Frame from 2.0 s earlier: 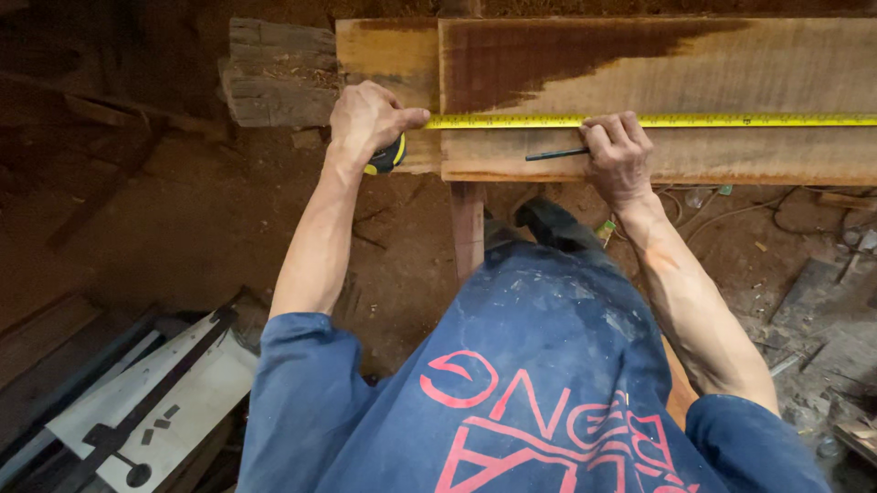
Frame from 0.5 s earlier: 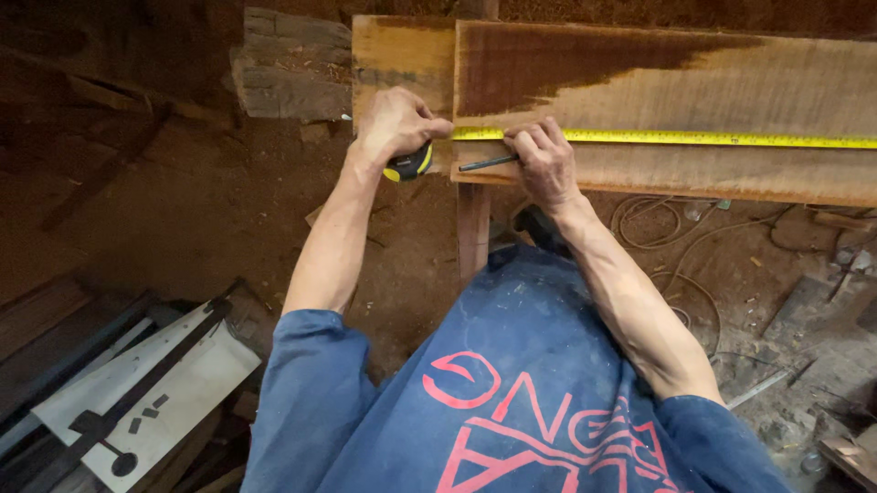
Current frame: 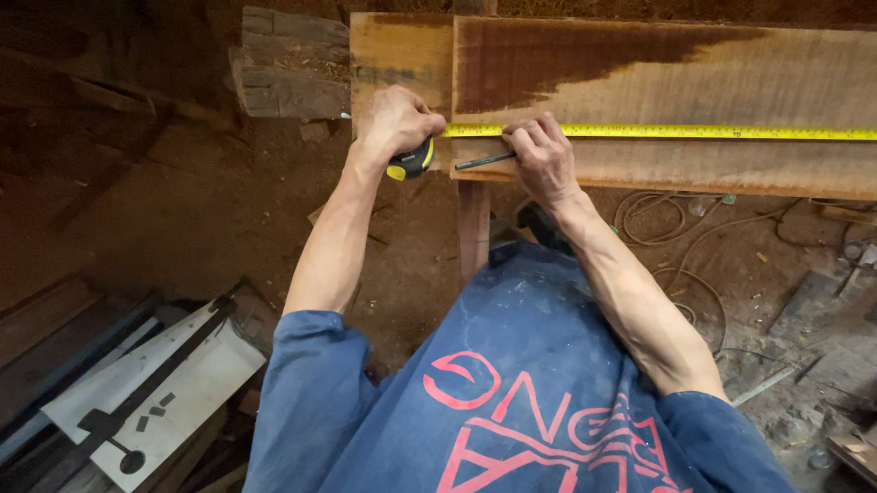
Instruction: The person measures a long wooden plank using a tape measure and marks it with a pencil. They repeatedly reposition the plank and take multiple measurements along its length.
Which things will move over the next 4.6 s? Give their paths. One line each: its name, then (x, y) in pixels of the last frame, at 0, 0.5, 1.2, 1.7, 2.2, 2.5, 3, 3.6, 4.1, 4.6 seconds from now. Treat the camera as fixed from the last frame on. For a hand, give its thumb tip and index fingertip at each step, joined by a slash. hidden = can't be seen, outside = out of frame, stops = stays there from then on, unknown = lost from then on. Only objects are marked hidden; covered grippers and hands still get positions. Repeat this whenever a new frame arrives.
black and yellow tape measure: (411, 160) (412, 160) (427, 160) (410, 159) (417, 157) (416, 158) (453, 160) (444, 154) (560, 153) outside
black pencil: (486, 160) (482, 159) (481, 156) (481, 162) (487, 165) (485, 163) (482, 150) (871, 110) outside outside
left hand: (438, 125)/(428, 126) (441, 126)/(425, 118) (464, 130)/(439, 125) (439, 124)/(426, 122) (442, 123)/(432, 121) (441, 121)/(431, 120) (496, 122)/(471, 125) (481, 122)/(454, 116) (549, 126)/(516, 119) outside
right hand: (511, 139)/(508, 137) (519, 150)/(511, 141) (517, 155)/(510, 140) (517, 151)/(512, 142) (524, 149)/(518, 142) (524, 148)/(515, 140) (518, 158)/(514, 140) (842, 125)/(832, 134) outside outside

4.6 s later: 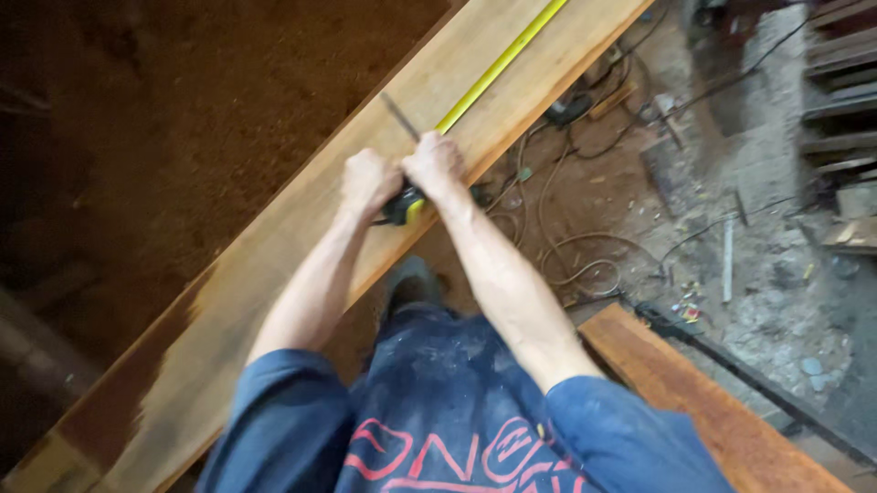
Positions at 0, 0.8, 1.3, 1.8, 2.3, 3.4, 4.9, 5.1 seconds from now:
black and yellow tape measure: (403, 205) (402, 203) (449, 163) outside outside outside (688, 1) (699, 3)
black pencil: (401, 118) outside outside outside outside outside outside outside
left hand: (401, 161)/(377, 174) (384, 191)/(369, 200) (433, 158)/(411, 173) outside outside outside outside outside
right hand: (405, 161)/(419, 154) outside outside outside outside outside outside outside

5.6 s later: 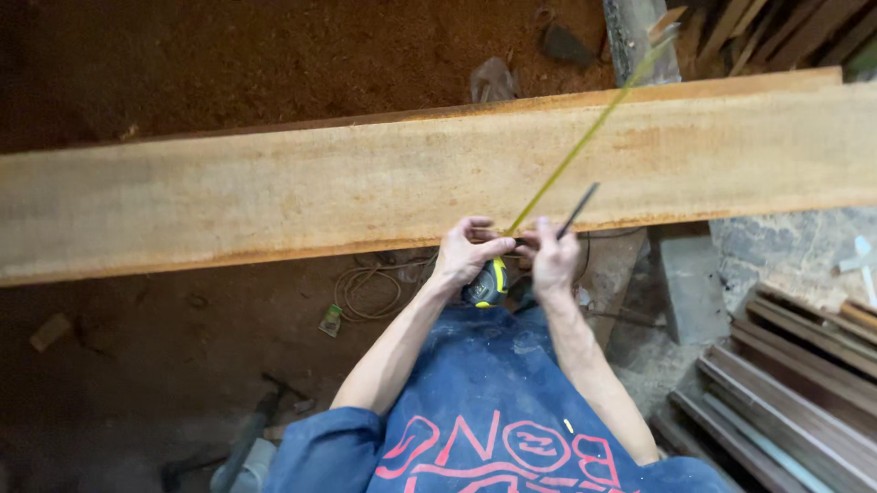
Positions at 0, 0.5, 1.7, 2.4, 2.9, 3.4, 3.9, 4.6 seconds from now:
black and yellow tape measure: (485, 282) (466, 251) (363, 251) (354, 245) (101, 218) outside outside outside
black pencil: (575, 212) (488, 231) (399, 263) (391, 233) (100, 181) hidden hidden hidden
long pale plank with a dark brown patch: (397, 185) (397, 185) (347, 205) (293, 206) (123, 209) outside outside outside
left hand: (508, 242)/(491, 223) (465, 208)/(430, 200) (272, 157)/(240, 153) (156, 241)/(100, 232) outside outside outside outside
right hand: (546, 220)/(540, 225) (469, 249)/(462, 235) (370, 256)/(372, 246) (371, 250)/(353, 238) (115, 220)/(57, 174) outside outside outside

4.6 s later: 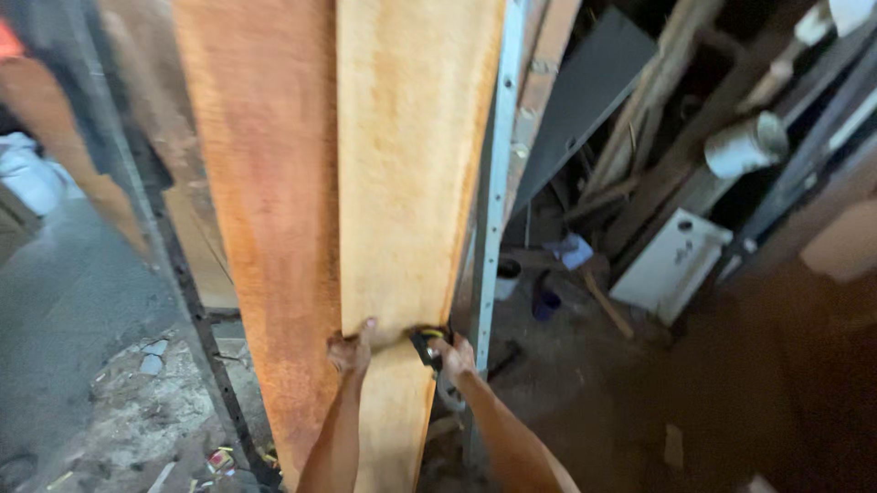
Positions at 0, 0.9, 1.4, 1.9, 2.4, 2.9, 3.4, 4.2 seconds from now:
black and yellow tape measure: (430, 344) outside outside outside outside outside outside outside
left hand: (370, 328)/(350, 336) outside outside outside unknown
right hand: (436, 342)/(436, 339) outside outside outside unknown

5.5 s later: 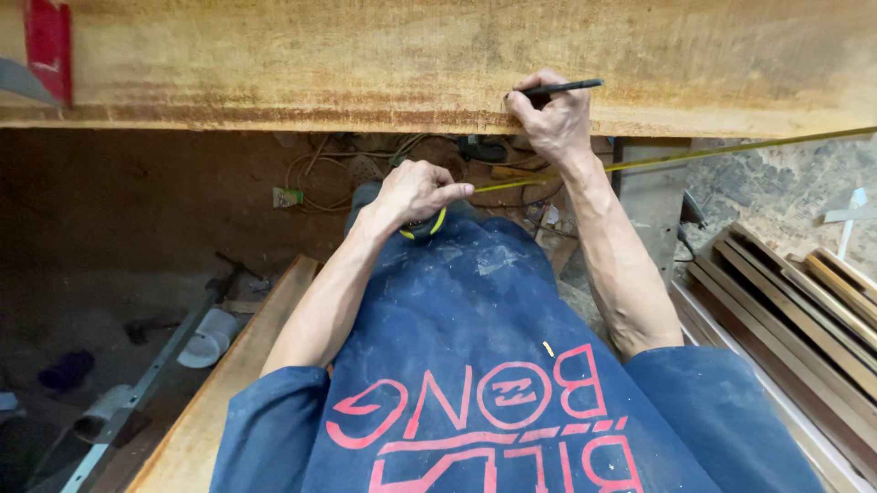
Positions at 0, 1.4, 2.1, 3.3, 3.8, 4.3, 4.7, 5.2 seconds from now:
black and yellow tape measure: (422, 222) (154, 148) (121, 126) (54, 145) (55, 140) (51, 154) (105, 230) (141, 271)
black pencil: (559, 88) (426, 102) (442, 82) (185, 63) (166, 64) (171, 64) (160, 61) (163, 59)
left hand: (470, 187)/(452, 190) (176, 106)/(164, 100) (128, 95)/(110, 108) (104, 98)/(78, 98) (107, 97)/(85, 96) (105, 114)/(91, 118) (125, 195)/(135, 196) (160, 236)/(166, 240)
right hand: (515, 90)/(518, 91) (393, 108)/(385, 115) (410, 106)/(402, 118) (175, 89)/(198, 96) (135, 87)/(141, 78) (137, 87)/(148, 82) (127, 87)/(133, 82) (117, 81)/(130, 82)

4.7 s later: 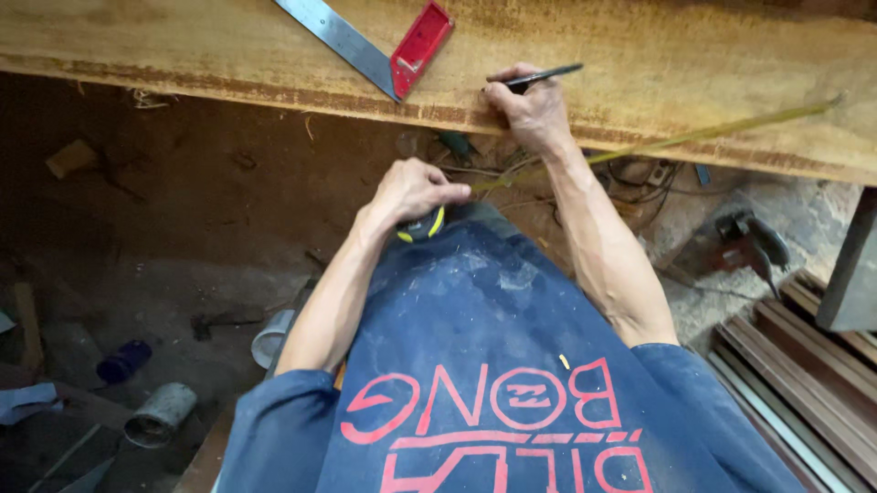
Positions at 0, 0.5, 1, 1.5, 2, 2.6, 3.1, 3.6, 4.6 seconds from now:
black and yellow tape measure: (421, 223) (428, 266) (312, 210) (291, 132) (324, 121) (327, 122) (148, 113) outside (3, 108)
black pencil: (540, 75) (539, 74) (319, 26) (497, 120) (510, 134) (506, 128) (554, 141) (445, 114) (167, 45)
steel try square with red handle: (382, 64) (382, 64) (350, 32) (608, 125) (608, 125) (608, 125) hidden hidden hidden
left hand: (465, 193)/(447, 194) (464, 234)/(446, 238) (356, 184)/(341, 188) (341, 102)/(319, 107) (376, 93)/(351, 96) (382, 91)/(360, 89) (161, 58)/(137, 62) (24, 43)/outside (21, 51)/outside
right hand: (491, 94)/(491, 90) (485, 88)/(484, 89) (337, 56)/(362, 32) (468, 110)/(466, 130) (475, 116)/(475, 135) (475, 105)/(478, 121) (516, 118)/(527, 130) (491, 93)/(485, 104) (124, 48)/(136, 46)

